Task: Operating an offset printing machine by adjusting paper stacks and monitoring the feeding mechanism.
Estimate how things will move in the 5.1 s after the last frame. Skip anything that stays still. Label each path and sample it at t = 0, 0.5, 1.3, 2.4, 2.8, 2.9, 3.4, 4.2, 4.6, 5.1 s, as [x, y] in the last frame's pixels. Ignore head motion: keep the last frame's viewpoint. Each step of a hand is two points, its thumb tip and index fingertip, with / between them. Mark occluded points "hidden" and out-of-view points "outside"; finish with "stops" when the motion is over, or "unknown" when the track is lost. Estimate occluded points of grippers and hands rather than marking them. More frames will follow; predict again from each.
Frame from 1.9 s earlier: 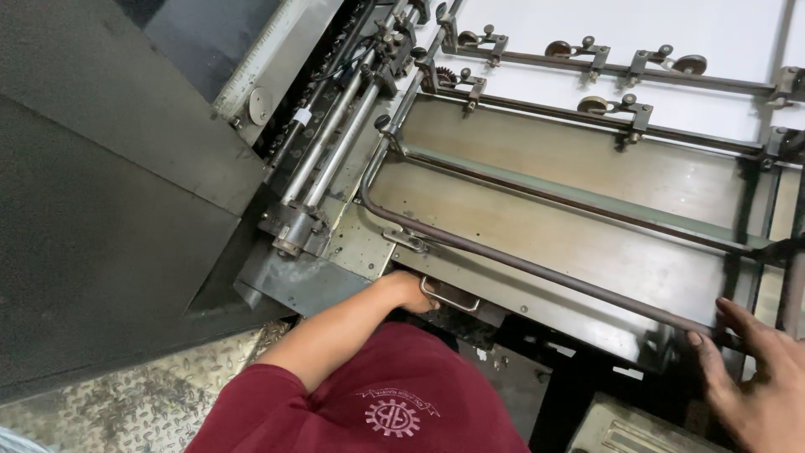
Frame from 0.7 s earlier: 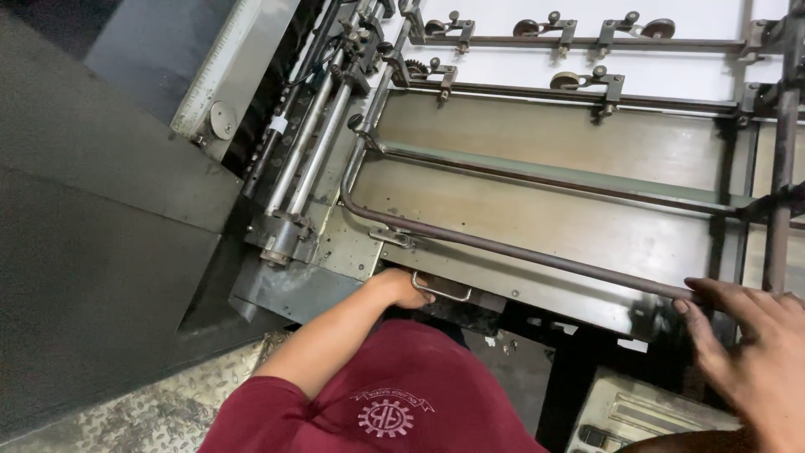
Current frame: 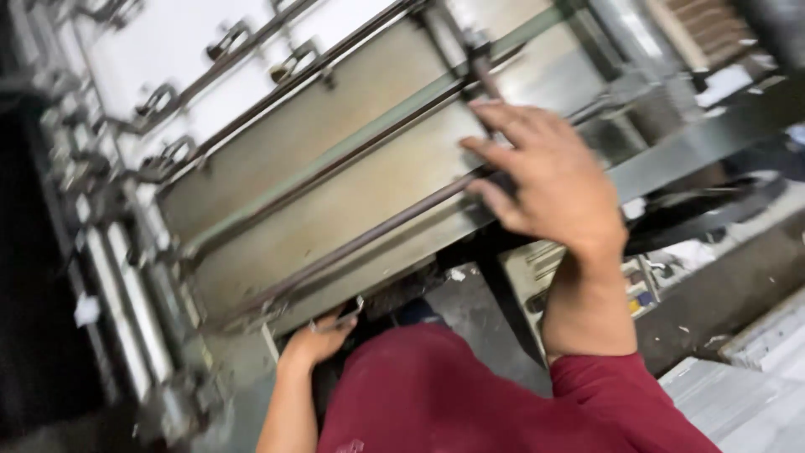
left hand: [353, 325]/[341, 303] [349, 339]/[343, 326] [345, 329]/[333, 312] unknown
right hand: [474, 181]/[470, 141] [472, 200]/[463, 152] [482, 210]/[489, 186] [479, 213]/[468, 173] [478, 216]/[468, 185] [479, 208]/[469, 169] [472, 206]/[461, 167] [460, 208]/[443, 171] [476, 193]/[455, 162] [469, 184]/[452, 151]

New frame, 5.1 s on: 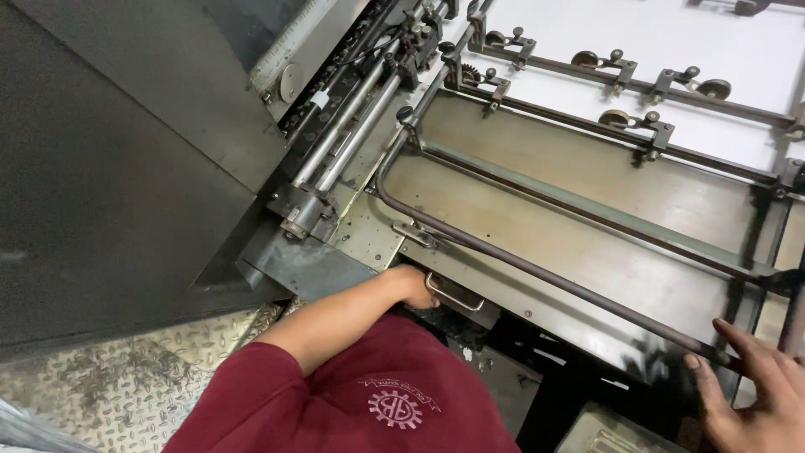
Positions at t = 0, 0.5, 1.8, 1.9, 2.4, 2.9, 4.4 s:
right hand: [692, 360]/[721, 333] [693, 365]/[721, 334] [700, 352]/[728, 317] [700, 353]/[728, 317] [688, 357]/[711, 336] [686, 364]/[705, 352] [678, 361]/[703, 353]

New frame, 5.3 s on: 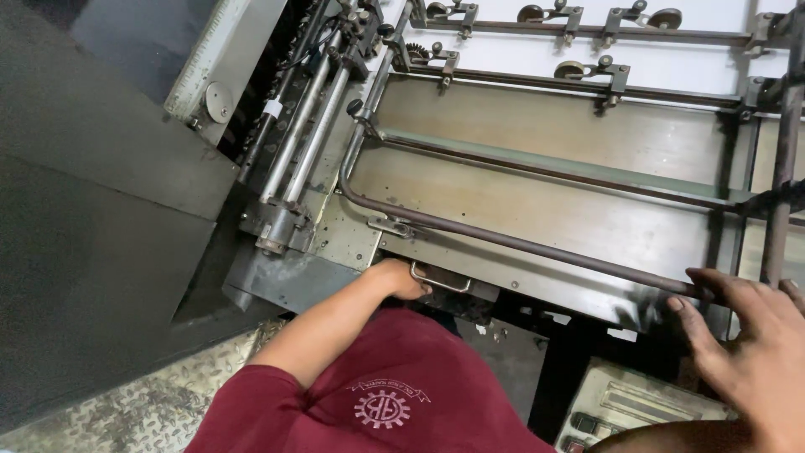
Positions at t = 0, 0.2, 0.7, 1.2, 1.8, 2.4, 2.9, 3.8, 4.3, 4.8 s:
left hand: [429, 290]/[425, 286] [429, 290]/[425, 285] [428, 290]/[426, 285] [428, 291]/[425, 285] [427, 289]/[424, 284] [429, 288]/[421, 283] [426, 298]/[419, 287] [422, 306]/[417, 292] stops
right hand: [676, 299]/[701, 281] [682, 302]/[704, 283] [681, 304]/[703, 285] [681, 306]/[700, 286] [678, 302]/[701, 285] [680, 298]/[710, 273] [701, 304]/[727, 273] [689, 309]/[714, 272] [681, 302]/[705, 267] [680, 302]/[703, 267]

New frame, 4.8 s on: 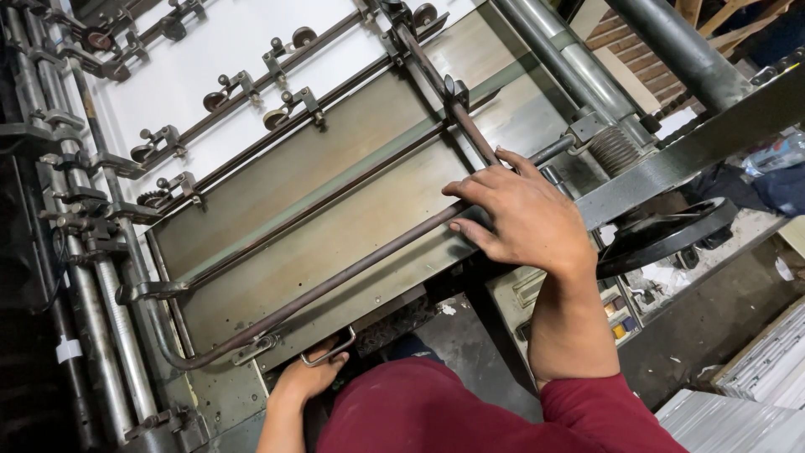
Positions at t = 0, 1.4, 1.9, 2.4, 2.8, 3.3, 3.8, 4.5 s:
right hand: [456, 226]/[451, 189] [494, 225]/[492, 199] [488, 220]/[489, 193] [480, 224]/[476, 196] [482, 222]/[478, 192] [482, 220]/[478, 190] [477, 218]/[473, 189] [477, 221]/[473, 195]

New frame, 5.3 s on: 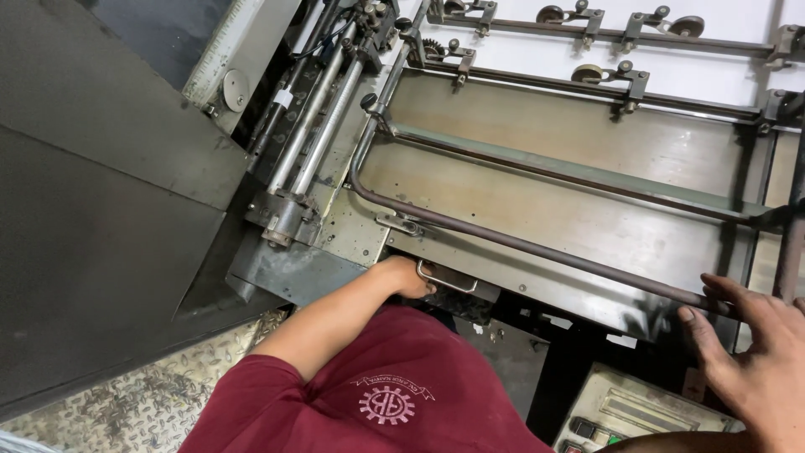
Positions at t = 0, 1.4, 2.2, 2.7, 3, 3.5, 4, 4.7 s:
right hand: [688, 309]/[713, 286] [676, 310]/[703, 293] [674, 311]/[697, 290] [671, 304]/[696, 288] [673, 307]/[696, 288] [671, 305]/[697, 287] [671, 302]/[695, 284] [664, 319]/[687, 292]

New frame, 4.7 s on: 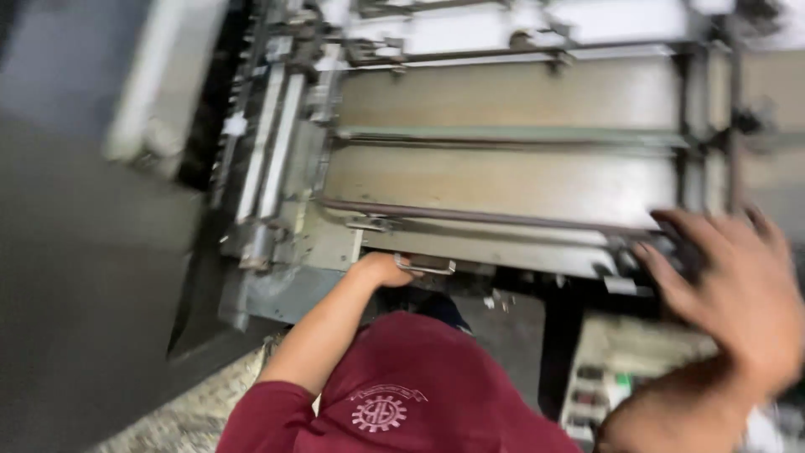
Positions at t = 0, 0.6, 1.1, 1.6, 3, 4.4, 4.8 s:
left hand: [428, 273]/[428, 263] [438, 297]/[426, 287] [542, 446]/[523, 452] outside outside outside outside
right hand: [644, 254]/[663, 221] [762, 437]/[780, 415] outside outside outside outside outside

